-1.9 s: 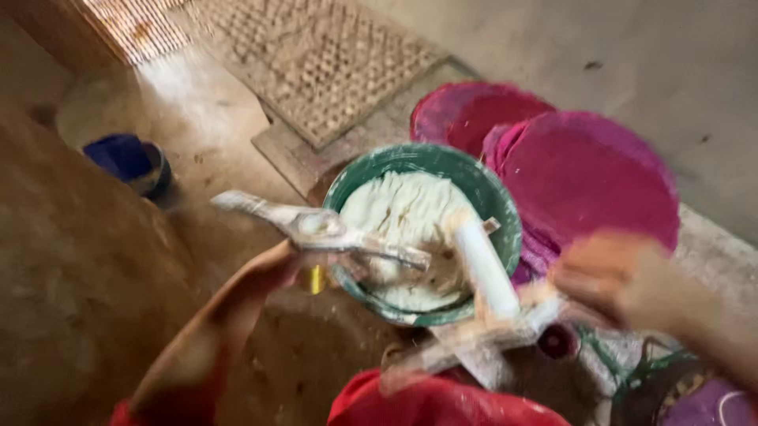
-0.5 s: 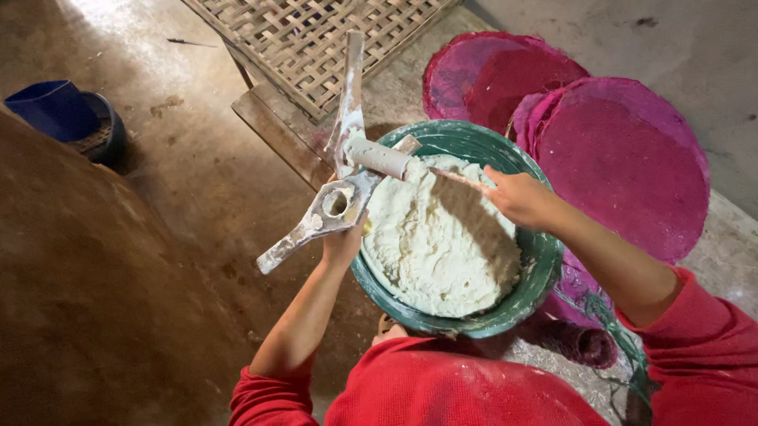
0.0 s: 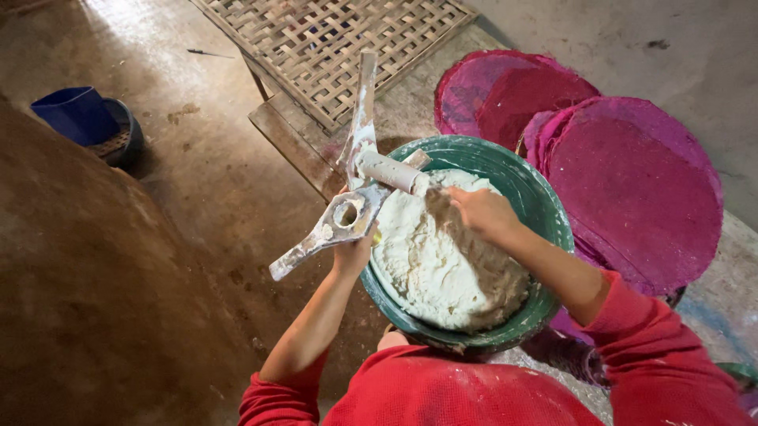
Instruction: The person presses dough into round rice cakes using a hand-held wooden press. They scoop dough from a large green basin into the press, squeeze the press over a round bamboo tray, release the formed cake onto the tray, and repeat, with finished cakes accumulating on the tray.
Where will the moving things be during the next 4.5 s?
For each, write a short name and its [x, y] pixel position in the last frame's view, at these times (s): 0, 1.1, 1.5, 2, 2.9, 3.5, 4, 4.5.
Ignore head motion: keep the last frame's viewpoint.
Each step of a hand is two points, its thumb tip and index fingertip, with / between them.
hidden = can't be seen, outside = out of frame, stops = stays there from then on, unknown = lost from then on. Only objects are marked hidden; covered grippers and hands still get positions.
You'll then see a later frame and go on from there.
wooden dough press with brass nozzle: [355, 193] [493, 277] [497, 261] [489, 252] [463, 230] [475, 206] [504, 190] outside
flat bamboo dough stick: [438, 188] [528, 281] [558, 272] [540, 271] [515, 262] [530, 229] [525, 273] [521, 314]
left hand: [377, 217]/[353, 182] [507, 302]/[513, 264] [509, 287]/[520, 250] [493, 272]/[489, 206] [472, 246]/[465, 203] [487, 233]/[478, 200] [508, 229]/[507, 221] outside
right hand: [448, 202]/[442, 190] [558, 315]/[546, 300] [633, 296]/[610, 283] [626, 297]/[608, 291] [595, 302]/[565, 282] [554, 265]/[545, 237] [597, 288]/[606, 239] outside

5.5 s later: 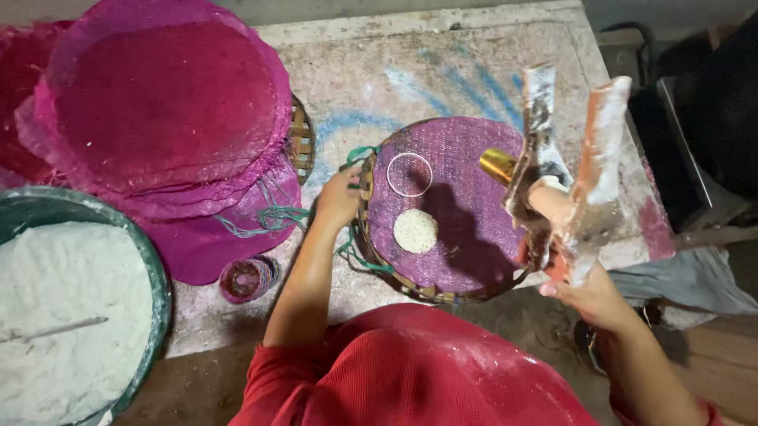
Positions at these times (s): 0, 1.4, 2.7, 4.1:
wooden dough press with brass nozzle: [554, 201] [447, 186] [443, 175] [522, 184]
white ring mold: [410, 174] [410, 174] [410, 174] [416, 214]
left hand: [364, 191]/[360, 165] [359, 118]/[371, 115] [364, 113]/[377, 117] [421, 215]/[429, 199]
right hand: [544, 288]/[545, 237] [496, 191]/[496, 240] [479, 187]/[489, 223] [547, 232]/[503, 222]

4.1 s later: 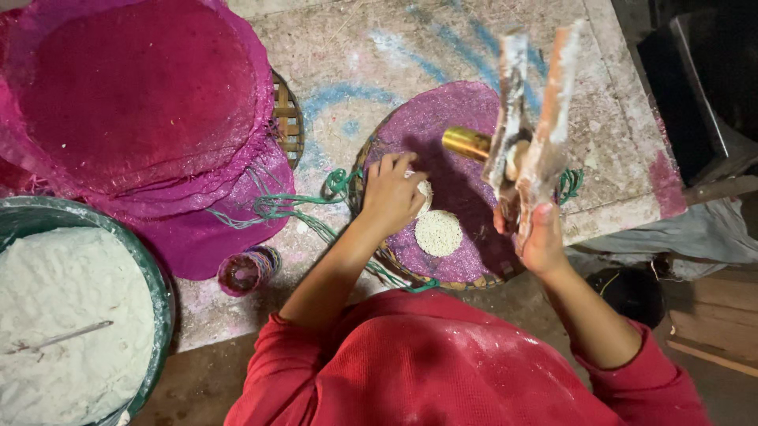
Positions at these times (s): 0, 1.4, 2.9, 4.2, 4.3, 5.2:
wooden dough press with brass nozzle: [523, 156] [591, 182] [435, 118] [456, 106] [486, 88] [627, 159]
white ring mold: [415, 193] [413, 144] [415, 150] [415, 150] [415, 150] [424, 154]
left hand: [420, 194]/[426, 177] [427, 203]/[443, 200] [319, 56]/[355, 66] [360, 58]/[399, 52] [400, 60]/[426, 57] [435, 134]/[434, 138]
right hand: [552, 207]/[505, 197] [614, 236]/[567, 207] [481, 111]/[489, 155] [502, 109]/[514, 125] [536, 102]/[537, 125] [648, 203]/[593, 206]

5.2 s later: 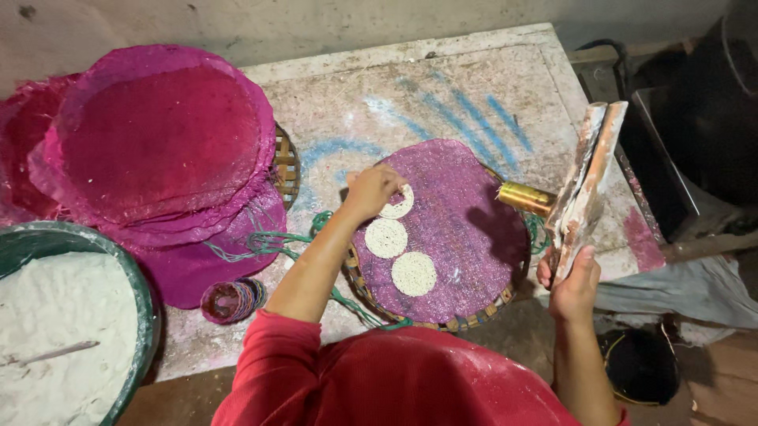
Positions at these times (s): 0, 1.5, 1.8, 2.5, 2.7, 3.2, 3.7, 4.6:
wooden dough press with brass nozzle: [573, 207] [346, 222] [287, 243] [297, 251] [314, 260] [289, 277] outside outside
white ring mold: [394, 199] [398, 189] [388, 188] [458, 154] stops
round dough cake with a hole: [396, 201] [396, 201] [384, 190] hidden hidden hidden [239, 217] hidden
left hand: [403, 182]/[404, 185] [337, 279]/[348, 273] [311, 274]/[306, 261] [311, 252]/[267, 227] [315, 247]/[275, 221] [283, 269]/[250, 249] outside outside
right hand: [594, 248]/[549, 251] [407, 140]/[401, 106] [379, 211]/[389, 156] [384, 191]/[389, 171] [404, 193]/[402, 181] [425, 170]/[417, 167] [258, 194]/[246, 193] outside

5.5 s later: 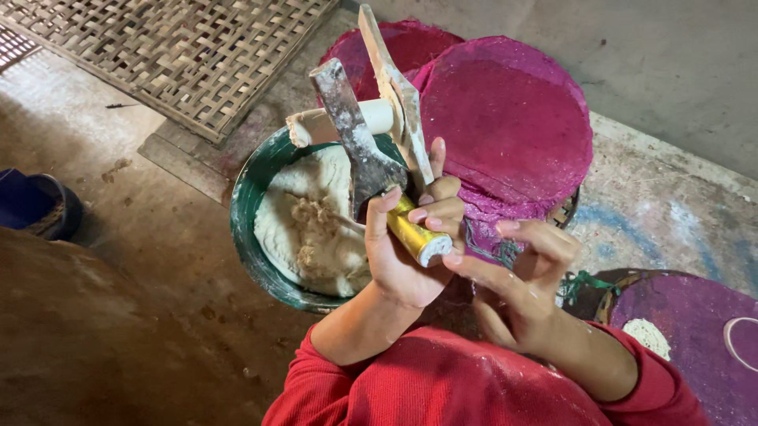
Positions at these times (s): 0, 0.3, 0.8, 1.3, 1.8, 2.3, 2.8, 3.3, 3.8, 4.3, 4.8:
wooden dough press with brass nozzle: [385, 160] [397, 156] [400, 165] [291, 195] [228, 223] [225, 222] [252, 213] [353, 235] [345, 215] [318, 218] [305, 221]
flat bamboo dough stick: [347, 225] [347, 225] [347, 225] [347, 225] [334, 186] [304, 206] [359, 222] [375, 245] [378, 209] [373, 208] [355, 210]
left hand: [391, 193]/[440, 147] [404, 188]/[448, 143] [408, 196]/[450, 149] [318, 234]/[331, 193] [260, 212]/[220, 202] [263, 216]/[241, 205] [258, 201]/[223, 174] [368, 255]/[361, 230] [369, 237]/[361, 201] [344, 232]/[328, 187] [321, 224]/[300, 181]
right hand: [479, 283]/[456, 262] [482, 285]/[470, 267] [490, 282]/[472, 265] [459, 314]/[470, 300] [356, 187]/[361, 186] [316, 213]/[316, 207] [396, 214]/[386, 226] [404, 255]/[388, 237] [420, 207]/[402, 206] [436, 214]/[420, 202] [436, 209]/[423, 200]

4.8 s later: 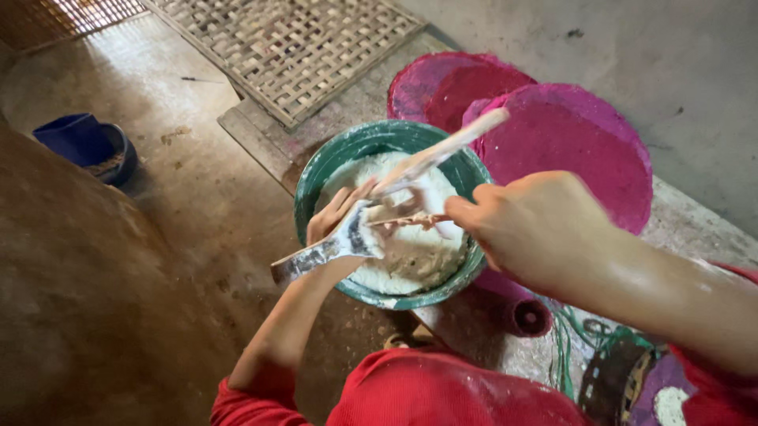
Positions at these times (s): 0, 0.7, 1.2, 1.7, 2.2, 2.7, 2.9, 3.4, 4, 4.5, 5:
wooden dough press with brass nozzle: [361, 220] [349, 180] [355, 163] [366, 160] [669, 405] outside outside outside outside outside outside
flat bamboo dough stick: [415, 220] [400, 210] [405, 214] [419, 233] stops
white ring mold: outside outside outside outside outside outside outside outside [701, 382] outside outside
round bamboo tray with purple mesh liner: [646, 385] [646, 385] [646, 385] [646, 385] [646, 385] [646, 385] [646, 385] outside outside stops
left hand: [375, 226]/[366, 182] [365, 184]/[351, 155] [373, 186]/[341, 139] [390, 197]/[391, 203] [618, 416]/[621, 382] outside outside [673, 381]/[689, 372] [663, 389]/[677, 385] outside [739, 360]/outside
right hand: [498, 235]/[487, 224] [419, 240]/[406, 212] [423, 235]/[412, 209] [445, 210]/[455, 165] outside outside outside outside outside outside outside

